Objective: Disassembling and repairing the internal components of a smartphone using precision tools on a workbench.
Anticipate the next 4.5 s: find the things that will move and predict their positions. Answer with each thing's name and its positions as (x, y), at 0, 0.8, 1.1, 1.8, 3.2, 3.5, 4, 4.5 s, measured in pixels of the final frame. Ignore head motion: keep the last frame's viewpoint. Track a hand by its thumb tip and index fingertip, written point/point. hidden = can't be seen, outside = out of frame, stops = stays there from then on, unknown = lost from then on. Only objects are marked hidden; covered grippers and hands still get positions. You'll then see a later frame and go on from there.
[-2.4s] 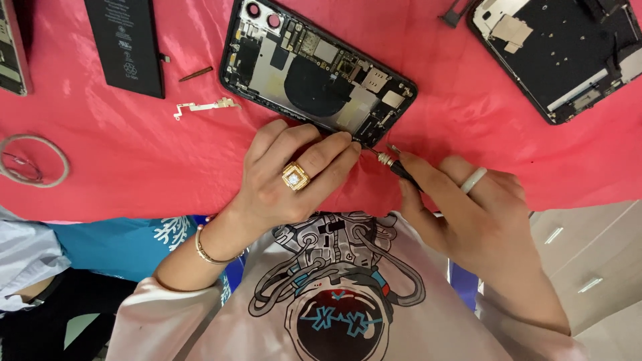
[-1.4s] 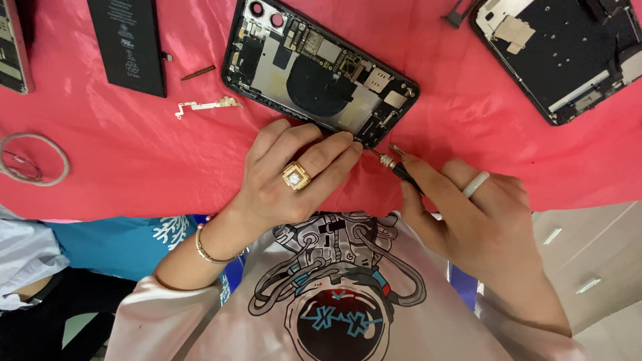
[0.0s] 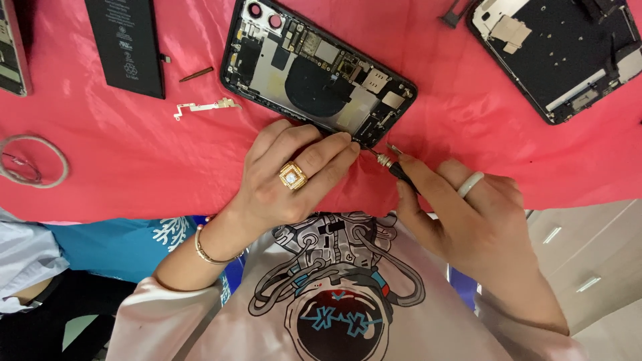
open black smartphone chassis: (317, 72) (317, 73) (318, 73) (319, 72) (313, 59) (318, 51) stops
black-handled precision screwdriver: (400, 172) (400, 171) (401, 172) (403, 174) (399, 144) stops
metal tweezers: (395, 150) (395, 150) (395, 150) (395, 150) (359, 171) (317, 141) (296, 131) (289, 133)
left hand: (338, 151)/(354, 146) (342, 150)/(354, 145) (342, 149)/(354, 146) (343, 150)/(353, 149) (294, 161)/(259, 129) (284, 146)/(257, 122) (273, 140)/(256, 111) (262, 143)/(258, 113)
right hand: (404, 178)/(405, 161) (403, 177)/(404, 156) (405, 178)/(403, 157) (407, 180)/(407, 166) (368, 183)/(359, 159) (332, 147)/(328, 131) (316, 127)/(307, 125) (316, 123)/(300, 127)

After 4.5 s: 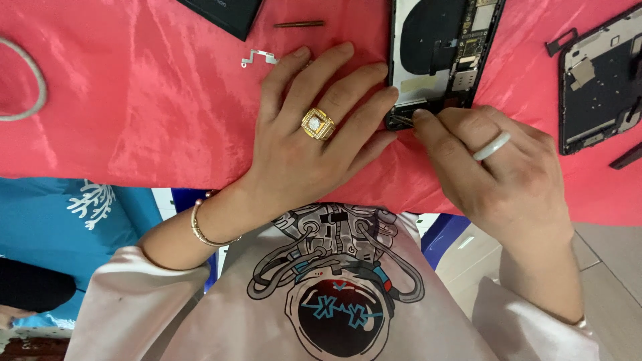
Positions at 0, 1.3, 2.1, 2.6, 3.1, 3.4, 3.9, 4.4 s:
metal tweezers: (404, 119) (408, 131) (414, 132) (412, 139) (408, 133) (415, 136) (433, 132) (420, 127)
left hand: (398, 125)/(389, 91) (402, 128)/(395, 101) (406, 129)/(399, 98) (408, 130)/(404, 98) (405, 131)/(404, 98) (404, 125)/(405, 96) (412, 126)/(406, 94) (408, 129)/(404, 98)
right hand: (440, 115)/(423, 116) (424, 138)/(429, 118) (423, 143)/(418, 123) (418, 156)/(423, 129) (409, 153)/(422, 128) (422, 147)/(422, 128) (444, 142)/(439, 127) (432, 136)/(439, 110)

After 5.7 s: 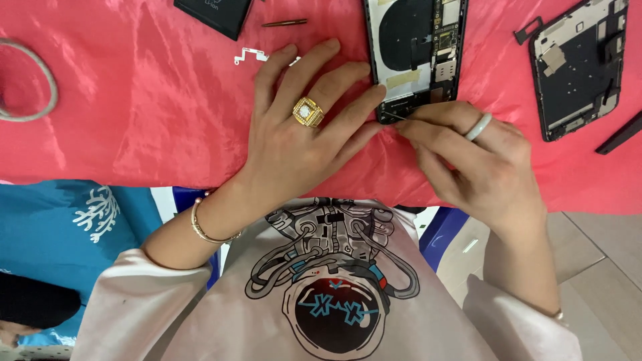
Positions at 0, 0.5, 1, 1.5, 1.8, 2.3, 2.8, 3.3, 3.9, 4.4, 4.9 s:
open black smartphone chassis: (415, 39) (415, 39) (415, 39) (415, 41) (426, 42) (615, 44) (454, 187) (417, 146) (593, 81) (565, 88) (566, 111)
metal tweezers: (397, 119) (391, 121) (491, 64) hidden hidden hidden hidden hidden hidden hidden hidden
left hand: (387, 110)/(377, 88) (383, 110)/(376, 89) (380, 112)/(377, 98) (361, 125)/(377, 101) (356, 129)/(384, 108) (373, 148)/(388, 35) (396, 13)/outside (415, 3)/outside (388, 33)/outside (379, 46)/(515, 15) (366, 113)/(494, 79)
right hand: (418, 133)/(403, 128) (407, 138)/(397, 121) (504, 78)/(500, 63) (484, 63)/(476, 60) (474, 70)/(476, 66) (584, 142)/outside (498, 224)/(506, 240) (446, 183)/(441, 180) (541, 150)/(563, 179) (527, 153)/(548, 138) (531, 174)/(550, 145)

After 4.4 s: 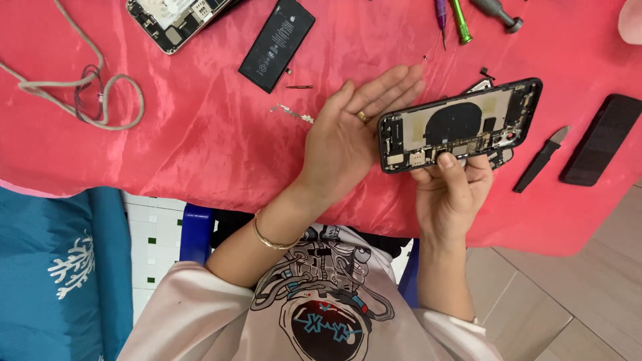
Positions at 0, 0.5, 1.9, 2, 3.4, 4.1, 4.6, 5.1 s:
open black smartphone chassis: (458, 125) (462, 136) (412, 170) (478, 162) (475, 172) (462, 182) (465, 199) (461, 199)
left hand: (352, 80)/(407, 70) (347, 100)/(401, 91) (349, 68)/(401, 50) (344, 65)/(399, 43) (359, 125)/(402, 91) (387, 175)/(398, 132) (389, 201)/(401, 155) (390, 213)/(400, 165)
right hand: (442, 156)/(453, 149) (445, 167)/(454, 151) (425, 169)/(435, 168) (444, 170)/(466, 171) (451, 199)/(463, 177) (425, 221)/(457, 184) (404, 173)/(429, 147) (414, 161)/(424, 146)

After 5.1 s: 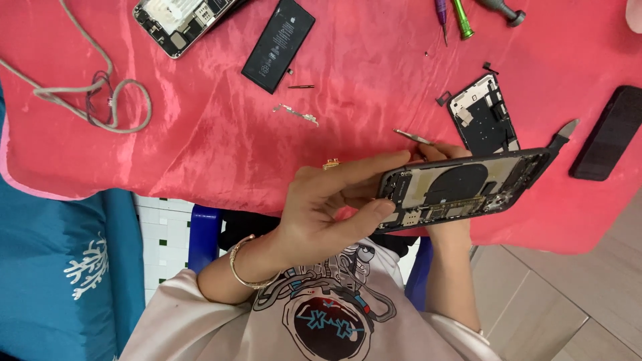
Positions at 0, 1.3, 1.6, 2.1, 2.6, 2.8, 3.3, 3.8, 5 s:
open black smartphone chassis: (461, 190) (408, 166) (417, 179) (417, 181) (417, 180) (416, 183) (414, 182) (413, 177) (409, 159)
metal tweezers: (415, 138) (489, 173) (410, 178) (406, 173) (404, 175) (402, 174) (399, 170) (396, 170) (391, 161)
left hand: (390, 205)/(399, 157) (345, 168)/(348, 128) (359, 182)/(367, 146) (367, 187)/(377, 153) (370, 188)/(377, 153) (369, 187)/(378, 153) (365, 183)/(375, 150) (367, 184)/(373, 151) (364, 180)/(365, 145)
right hand: (418, 156)/(427, 141) (502, 173)/(499, 165) (422, 180)/(427, 176) (419, 176)/(424, 175) (419, 178)/(422, 174) (420, 180)/(419, 172) (414, 175)/(416, 170) (413, 176)/(412, 170) (392, 179)/(400, 169)

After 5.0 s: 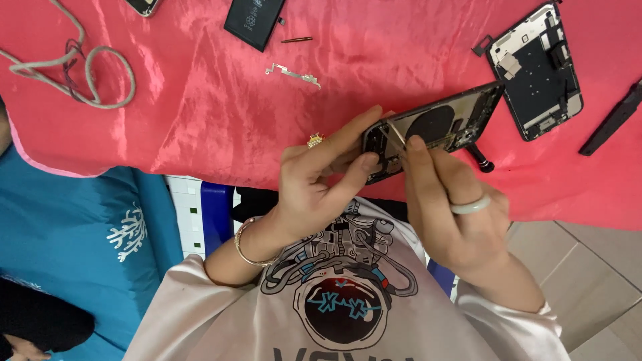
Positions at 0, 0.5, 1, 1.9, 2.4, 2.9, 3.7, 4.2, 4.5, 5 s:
open black smartphone chassis: (431, 128) (437, 131) (446, 147) (472, 171) (458, 178) (433, 191) (446, 163) (496, 163) (446, 138) (484, 140)
metal tweezers: (397, 137) (397, 141) (403, 140) (429, 163) (429, 164) (417, 163) (504, 209) (566, 241) (516, 188) (632, 138)
left hand: (373, 156)/(373, 111) (373, 158)/(374, 113) (374, 156)/(379, 110) (385, 171)/(396, 129) (386, 173)/(397, 130) (381, 169)/(397, 127) (369, 147)/(383, 107) (343, 108)/(349, 64) (352, 117)/(347, 72) (355, 124)/(357, 86)
right hand: (409, 154)/(418, 142) (407, 153)/(416, 149) (419, 149)/(425, 140) (447, 169)/(449, 153) (454, 168)/(448, 151) (451, 164)/(437, 154) outside (504, 183)/(546, 185) (461, 148)/(488, 143) (533, 143)/(567, 111)

